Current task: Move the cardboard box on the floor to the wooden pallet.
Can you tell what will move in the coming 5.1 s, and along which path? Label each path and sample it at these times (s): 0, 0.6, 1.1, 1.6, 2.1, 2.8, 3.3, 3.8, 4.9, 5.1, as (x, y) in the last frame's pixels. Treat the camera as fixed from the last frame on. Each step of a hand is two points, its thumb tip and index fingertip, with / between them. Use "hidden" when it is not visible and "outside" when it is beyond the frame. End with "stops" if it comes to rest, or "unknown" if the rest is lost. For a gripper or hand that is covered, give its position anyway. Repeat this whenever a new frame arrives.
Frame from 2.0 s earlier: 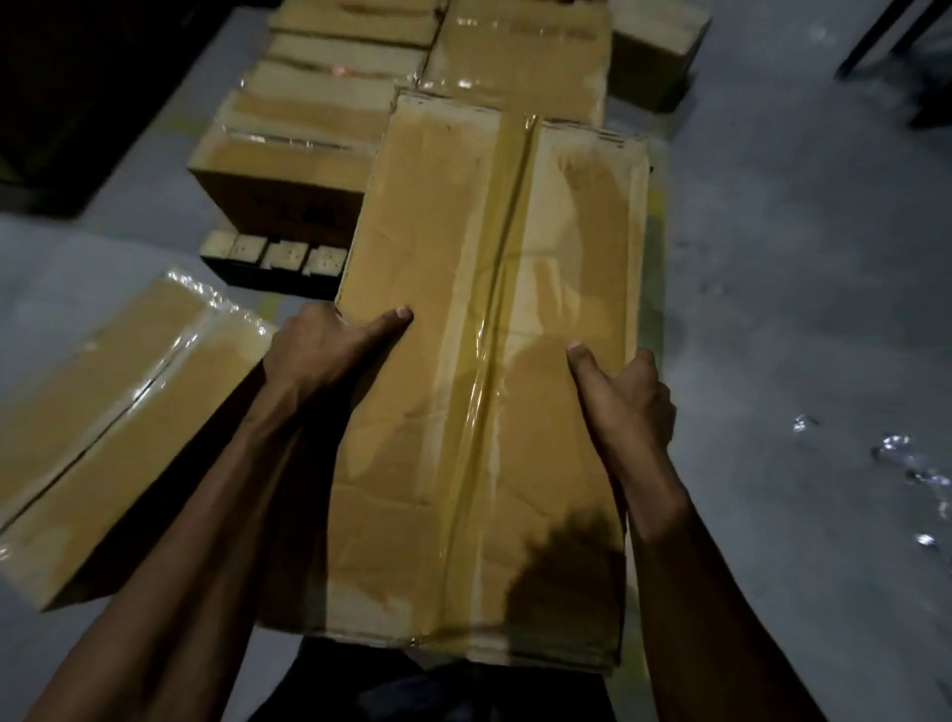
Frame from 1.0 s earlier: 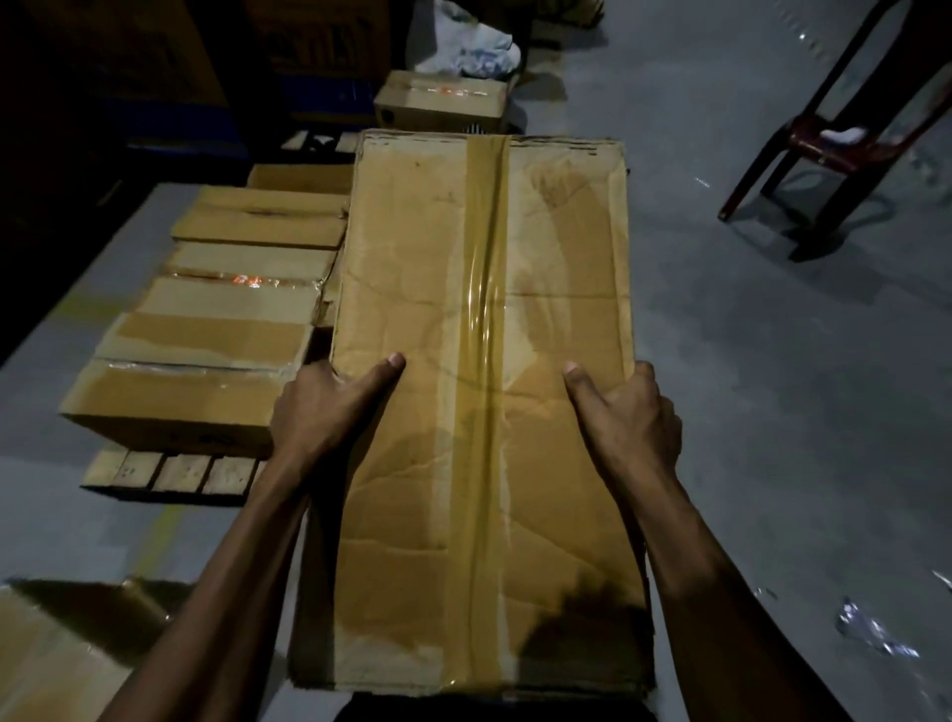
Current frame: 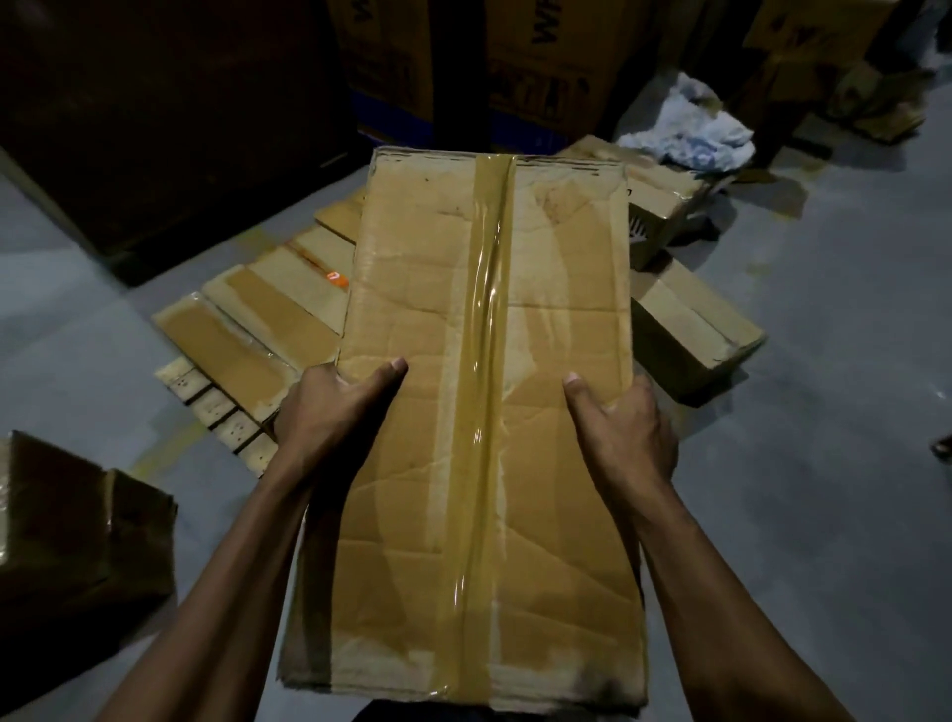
cardboard box with yellow-brown tape: (479, 417) (420, 390) (375, 403) (366, 462) (399, 528) (414, 508) (408, 491) (401, 492) (375, 455) (377, 458)
left hand: (402, 355)/(358, 406) (322, 304)/(291, 355) (297, 310)/(295, 365) (286, 383)/(282, 440) (279, 496)/(271, 545) (339, 477)/(338, 512) (350, 470)/(345, 495) (349, 474)/(341, 503) (442, 562)/(405, 537) (444, 562)/(406, 536)
right hand: (571, 371)/(620, 375) (460, 277)/(502, 280) (418, 254)/(451, 254) (388, 303)/(414, 296) (379, 408)/(411, 394) (407, 422)/(428, 413) (412, 416)/(428, 397) (416, 432)/(419, 397) (499, 491)/(470, 451) (500, 488)/(471, 451)

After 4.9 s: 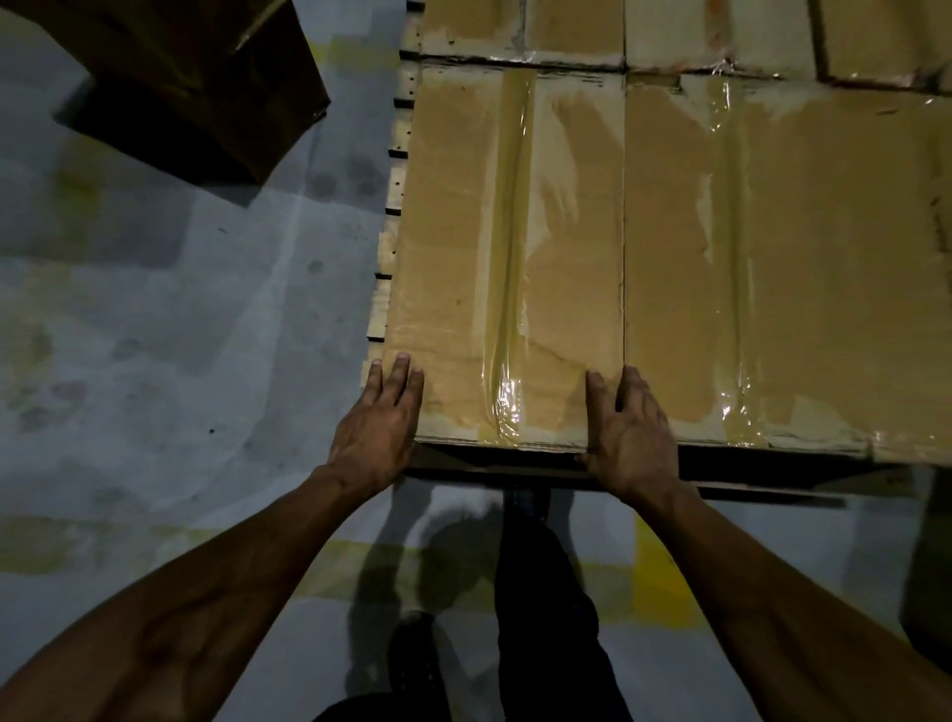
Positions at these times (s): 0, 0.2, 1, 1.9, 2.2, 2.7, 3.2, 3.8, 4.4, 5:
left hand: (418, 433)/(414, 360) (420, 436)/(416, 360) (423, 428)/(416, 357) (489, 462)/(459, 395) outside/(547, 693) outside unknown
right hand: (572, 451)/(600, 365) (578, 449)/(600, 366) (588, 438)/(603, 366) (632, 519)/(653, 479) outside unknown

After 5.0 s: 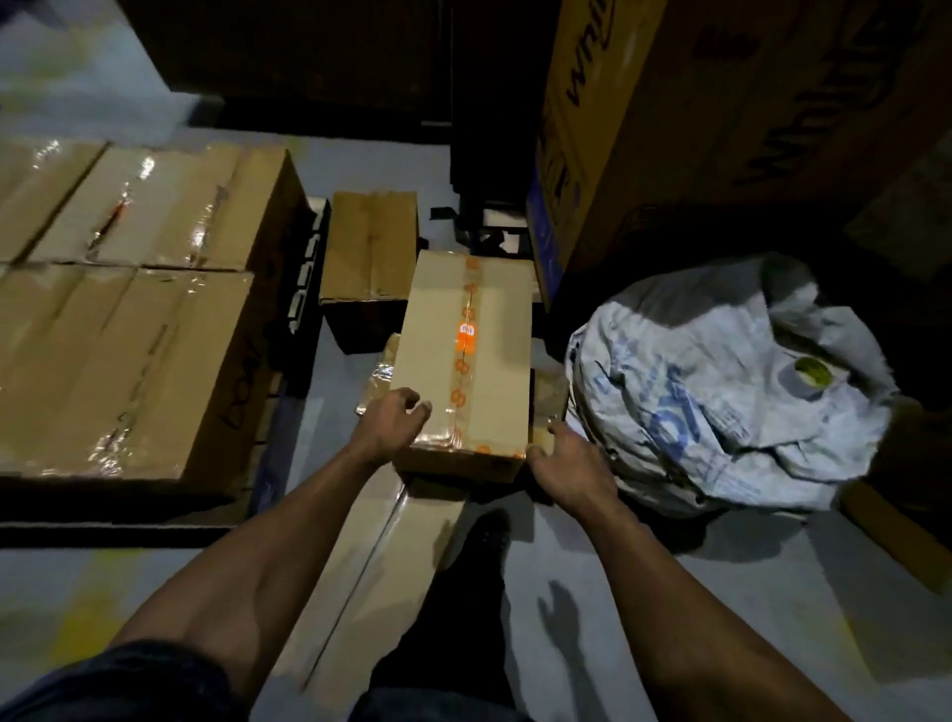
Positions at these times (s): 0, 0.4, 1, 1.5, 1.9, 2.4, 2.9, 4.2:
cardboard box with orange logo tape: (466, 357) (462, 362) (458, 389) (461, 393) (470, 391) (470, 457) (362, 592) outside
left hand: (428, 403)/(417, 401) (406, 308)/(403, 336) (419, 322)/(414, 343) (425, 325)/(420, 345) (431, 313)/(416, 343) (405, 450)/(384, 481) outside outside
right hand: (532, 444)/(540, 433) (522, 307)/(538, 327) (505, 324)/(526, 351) (507, 338)/(517, 345) (530, 315)/(549, 332) (584, 420)/(605, 424) (426, 654)/(487, 598) outside

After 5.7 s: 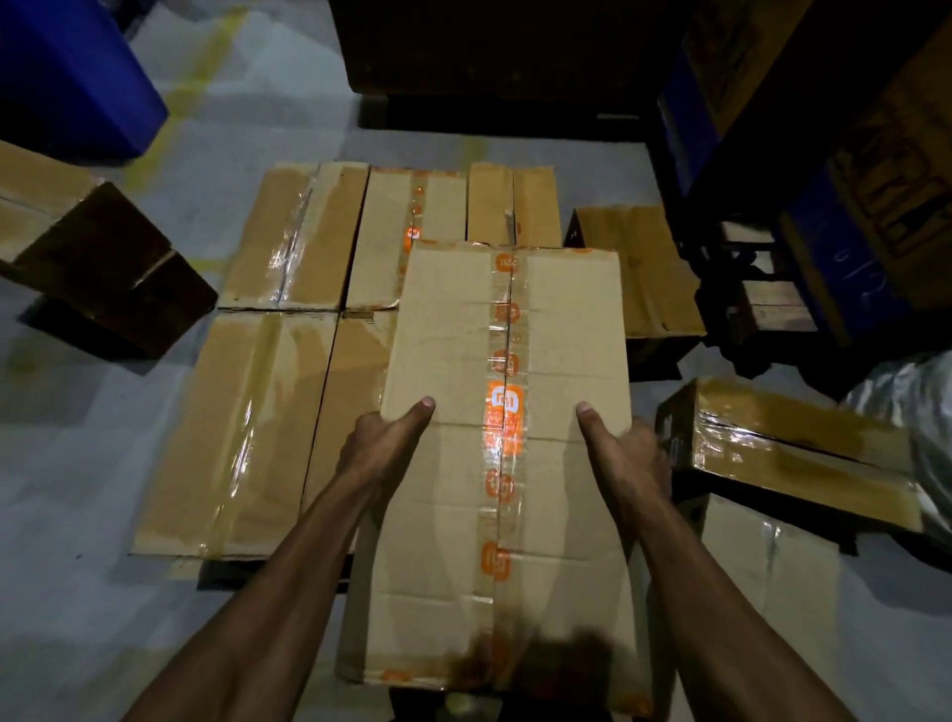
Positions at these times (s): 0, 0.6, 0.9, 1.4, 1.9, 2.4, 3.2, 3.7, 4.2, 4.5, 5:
cardboard box with orange logo tape: (503, 454) (511, 424) (506, 422) (518, 379) (525, 359) (539, 373) (536, 367) (534, 366) (529, 376) (527, 386) (527, 397)
left hand: (433, 394)/(412, 423) (487, 380)/(446, 366) (484, 409)/(440, 365) (467, 481)/(442, 434) (450, 548)/(439, 477) (466, 561)/(451, 490) (467, 546)/(453, 479) (467, 543)/(455, 477) (485, 467)/(449, 440) (493, 454)/(458, 436) (487, 466)/(456, 445)
right hand: (588, 401)/(611, 421) (586, 363)/(611, 361) (573, 381)/(619, 361) (575, 473)/(604, 437) (567, 545)/(605, 477) (590, 563)/(625, 497) (590, 546)/(623, 481) (588, 547)/(622, 478) (580, 462)/(639, 427) (577, 448)/(630, 407) (578, 452)/(630, 413)

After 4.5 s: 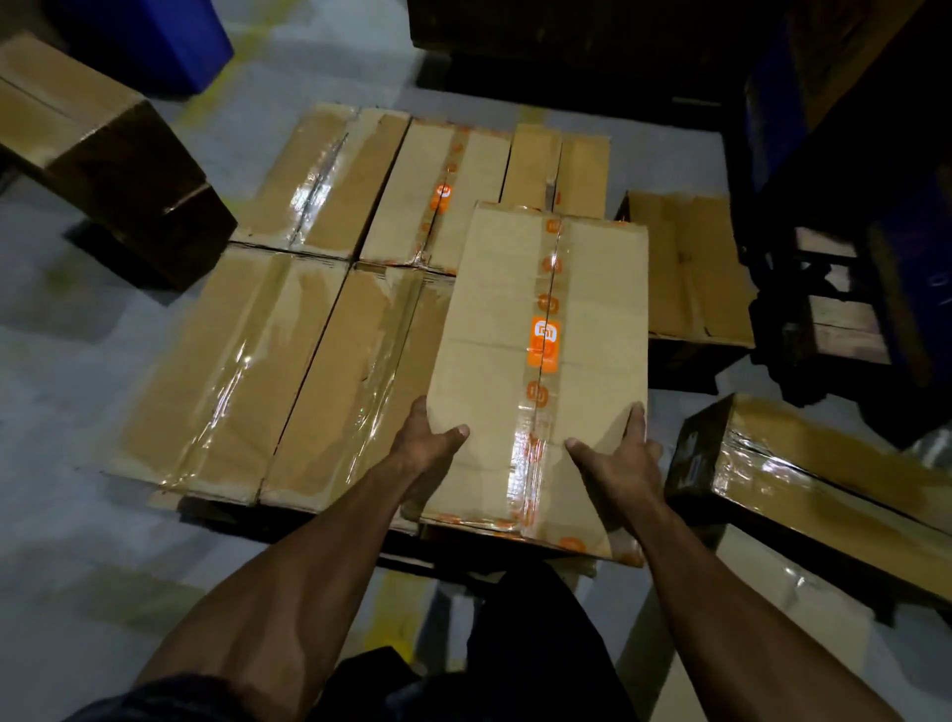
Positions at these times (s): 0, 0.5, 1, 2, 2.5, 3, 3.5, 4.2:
cardboard box with orange logo tape: (540, 372) (538, 381) (501, 392) stops
left hand: (473, 429)/(442, 405) (465, 442)/(437, 414) (358, 496)/(342, 466) outside outside outside outside outside
right hand: (572, 439)/(643, 404) (572, 444)/(642, 410) (474, 474)/(496, 448) outside outside outside outside (47, 50)/(87, 60)

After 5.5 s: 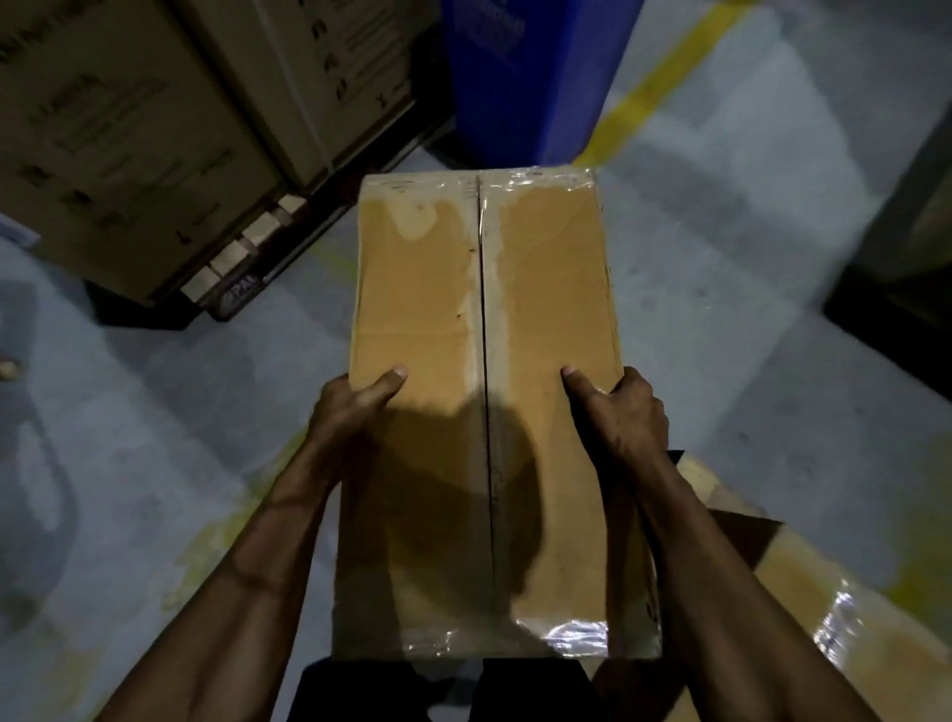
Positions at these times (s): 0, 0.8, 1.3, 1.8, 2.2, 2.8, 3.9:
cardboard box with clear tape: (488, 409) (501, 550) outside outside outside outside outside
left hand: (407, 364)/(398, 381) (387, 465)/(390, 414) outside unknown
right hand: (571, 359)/(601, 377) outside outside unknown

